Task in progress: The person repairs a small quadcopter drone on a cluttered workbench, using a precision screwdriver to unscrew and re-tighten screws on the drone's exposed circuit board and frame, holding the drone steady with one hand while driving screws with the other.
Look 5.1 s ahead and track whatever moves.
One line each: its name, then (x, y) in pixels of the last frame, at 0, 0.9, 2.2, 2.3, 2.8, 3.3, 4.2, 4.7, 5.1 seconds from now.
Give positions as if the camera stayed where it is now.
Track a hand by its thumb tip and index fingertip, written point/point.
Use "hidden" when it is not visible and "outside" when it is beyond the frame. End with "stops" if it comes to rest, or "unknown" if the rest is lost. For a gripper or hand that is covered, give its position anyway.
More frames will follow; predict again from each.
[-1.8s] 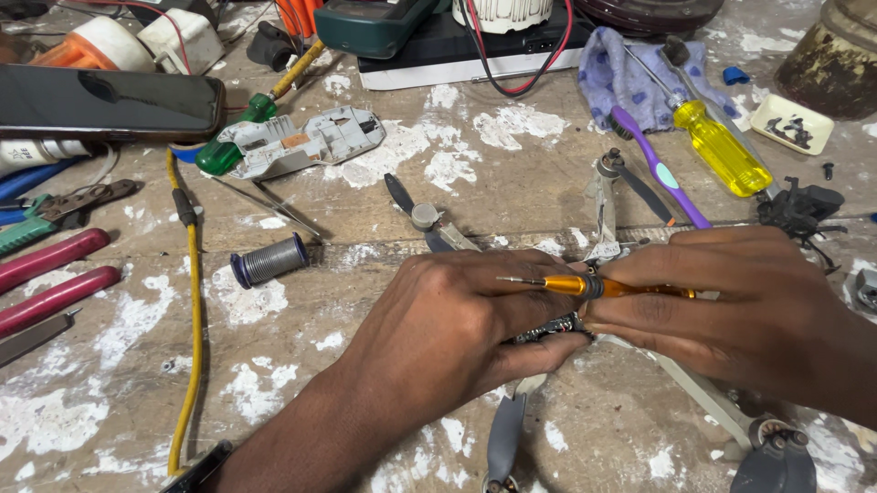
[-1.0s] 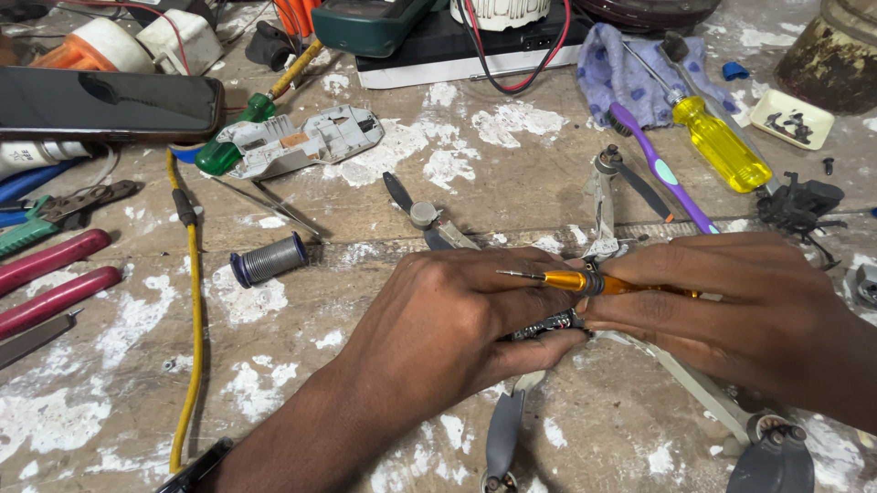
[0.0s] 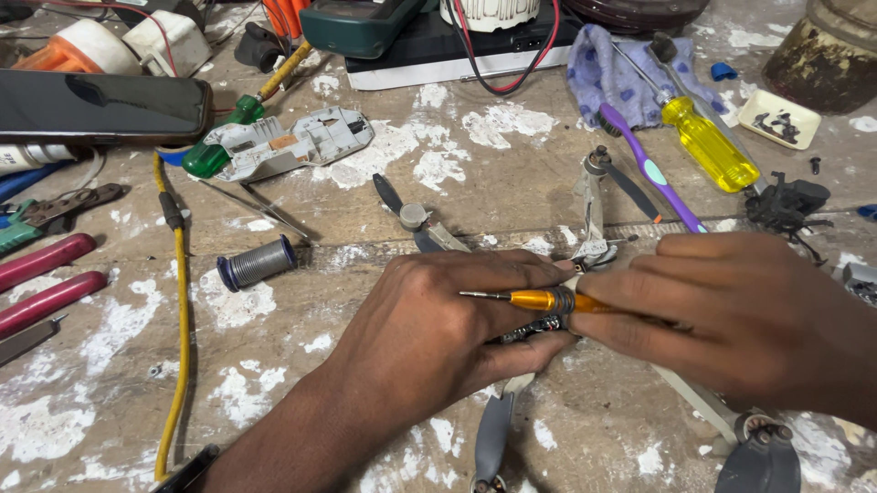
orange precision screwdriver: (575, 303) (590, 271) (775, 272) (792, 309) (670, 330) (654, 328) (655, 290) (622, 293) (625, 300)
left hand: (560, 343)/(543, 321) (558, 348)/(549, 310) (557, 345)/(551, 304) (559, 341)/(552, 300) (560, 334)/(554, 299) (556, 339)/(556, 302) (552, 349)/(549, 308) (557, 350)/(556, 305) (558, 348)/(553, 301)
right hand: (629, 349)/(589, 315) (607, 340)/(593, 304) (751, 244)/(735, 210) (727, 251)/(711, 210) (642, 360)/(592, 321) (615, 351)/(580, 316) (633, 315)/(606, 292) (612, 313)/(582, 285) (622, 303)/(586, 296)

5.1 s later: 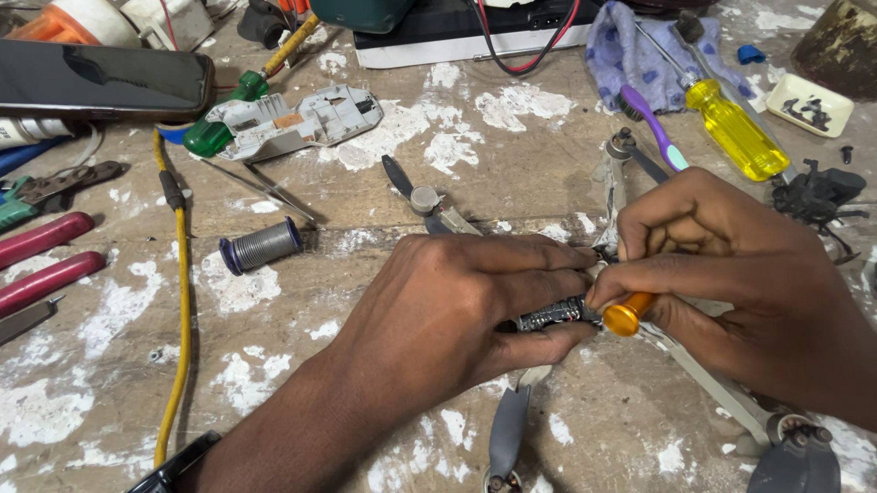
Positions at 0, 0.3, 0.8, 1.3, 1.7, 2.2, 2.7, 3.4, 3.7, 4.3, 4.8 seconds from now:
orange precision screwdriver: (645, 292) (641, 298) (638, 298) (687, 262) (723, 220) (683, 244) (667, 255) (652, 289) (651, 290) (646, 284) (642, 281)
right hand: (642, 295)/(605, 287) (624, 313)/(600, 292) (626, 315)/(595, 294) (645, 284)/(627, 270) (681, 243)/(648, 236) (648, 275)/(623, 259) (634, 287)/(625, 290) (631, 294)/(592, 299) (627, 296)/(589, 297) (624, 293)/(579, 296) (641, 296)/(586, 296)

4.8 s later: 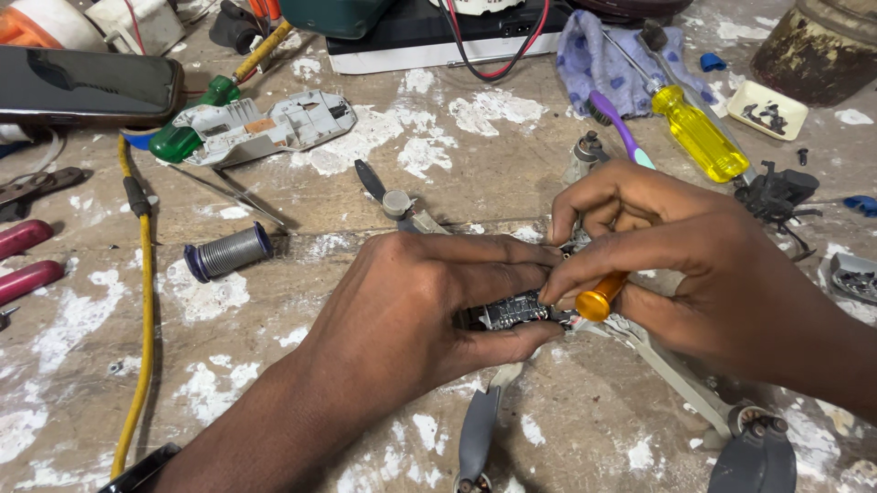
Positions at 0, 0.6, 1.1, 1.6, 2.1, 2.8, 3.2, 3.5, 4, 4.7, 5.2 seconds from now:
orange precision screwdriver: (612, 279) (615, 270) (615, 270) (617, 266) (618, 266) (617, 262) (615, 262) (617, 266) (619, 263) (718, 205) (668, 212)
black drone circuit board: (519, 308) (524, 316) (534, 291) (529, 301) (526, 306) (520, 305) (516, 297) (515, 297) (518, 298) stops
left hand: (540, 341)/(537, 285) (543, 330)/(537, 298) (539, 343)/(538, 308) (502, 339)/(558, 306) (496, 346)/(552, 310) (559, 329)/(547, 275) (562, 321)/(555, 256) (550, 329)/(549, 263) (552, 328)/(552, 261) (544, 330)/(550, 266) (546, 330)/(548, 267)
right hand: (612, 294)/(559, 295) (591, 300)/(574, 287) (587, 302)/(573, 285) (593, 304)/(594, 296) (582, 311)/(588, 300) (581, 306)/(573, 292) (583, 309)/(572, 292) (583, 309)/(568, 292) (583, 307)/(566, 288) (772, 154)/(681, 195) (694, 191)/(647, 217)

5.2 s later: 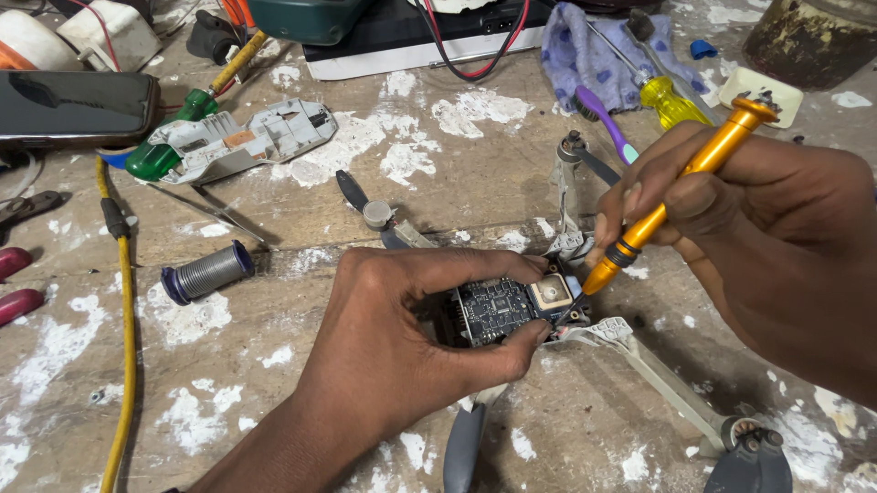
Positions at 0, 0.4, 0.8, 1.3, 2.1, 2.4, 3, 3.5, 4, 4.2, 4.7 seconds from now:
orange precision screwdriver: (656, 215) (653, 215) (651, 215) (653, 215) (675, 262) (675, 264) (663, 276) (627, 244) (558, 261) (562, 256) (602, 264)
black drone circuit board: (511, 307) (510, 305) (509, 305) (508, 305) (508, 303) (508, 304) (506, 309) (507, 309) (495, 309) (494, 315) (499, 317)
left hand: (536, 340)/(536, 275) (533, 338)/(535, 275) (531, 336)/(535, 279) (529, 336)/(533, 281) (534, 332)/(536, 277) (523, 342)/(526, 281) (516, 342)/(532, 285) (515, 346)/(534, 281) (512, 349)/(525, 275) (517, 346)/(531, 283) (509, 336)/(528, 302)
right hand: (681, 193)/(635, 220) (676, 196)/(632, 213) (673, 193)/(632, 207) (676, 198)/(634, 211) (630, 293)/(637, 264) (642, 300)/(644, 271) (619, 310)/(615, 271) (580, 311)/(609, 271) (539, 340)/(553, 273) (554, 337)/(559, 258) (570, 340)/(589, 280)

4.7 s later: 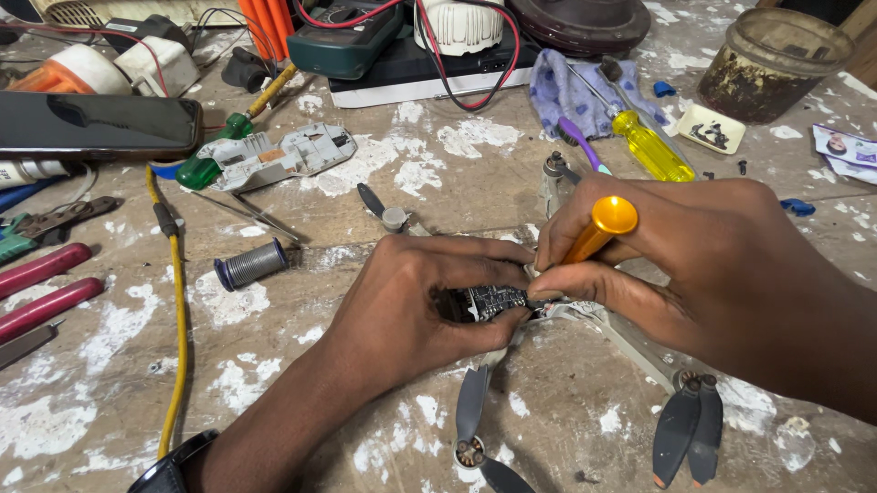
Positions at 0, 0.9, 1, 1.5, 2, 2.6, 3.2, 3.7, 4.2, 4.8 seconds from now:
orange precision screwdriver: (580, 249) (587, 245) (586, 241) (578, 246) (571, 247) (565, 262) (569, 235) (560, 252) (580, 245) hidden
left hand: (508, 316)/(523, 287) (508, 318)/(521, 285) (505, 319)/(523, 284) (504, 318)/(524, 287) (534, 306)/(549, 272) (524, 305)/(530, 282) (520, 330)/(517, 281) (514, 325)/(507, 289) (522, 318)/(521, 264) (519, 316)/(518, 265)
right hand: (556, 309)/(571, 263) (568, 296)/(578, 266) (566, 290)/(582, 260) (546, 293)/(574, 262) (548, 292)/(582, 258) (560, 311)/(530, 255) (569, 281)/(608, 244) (614, 296)/(637, 283) (621, 267)/(563, 242) (595, 287)/(572, 268)

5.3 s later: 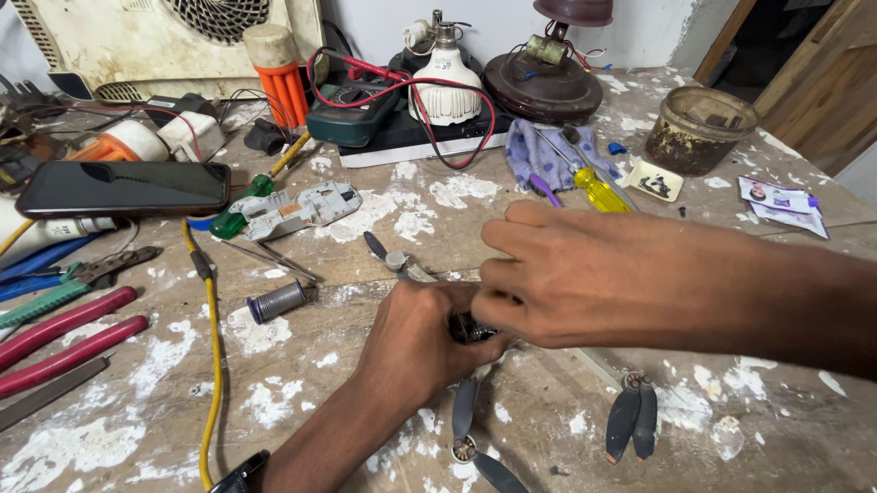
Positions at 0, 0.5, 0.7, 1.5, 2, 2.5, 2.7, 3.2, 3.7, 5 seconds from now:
black drone circuit board: (474, 329) (485, 323) (472, 326) (462, 332) (484, 321) (471, 329) (477, 325) (478, 325) (464, 330) (490, 319)
left hand: (493, 346)/(487, 320) (502, 340)/(499, 300) (486, 338)/(478, 317) (488, 348)/(465, 330) (498, 342)/(494, 306) (483, 342)/(462, 332) (493, 342)/(488, 314) (493, 342)/(485, 317) (488, 345)/(479, 323) (506, 335)/(501, 285)
right hand: (566, 295)/(526, 280) (573, 295)/(560, 272) (557, 315)/(530, 299) (534, 330)/(531, 315) (565, 289)/(552, 273) (558, 313)/(564, 295) (555, 302)/(536, 276) (558, 304)/(568, 270) (548, 326)/(556, 313) (570, 263)/(586, 230)

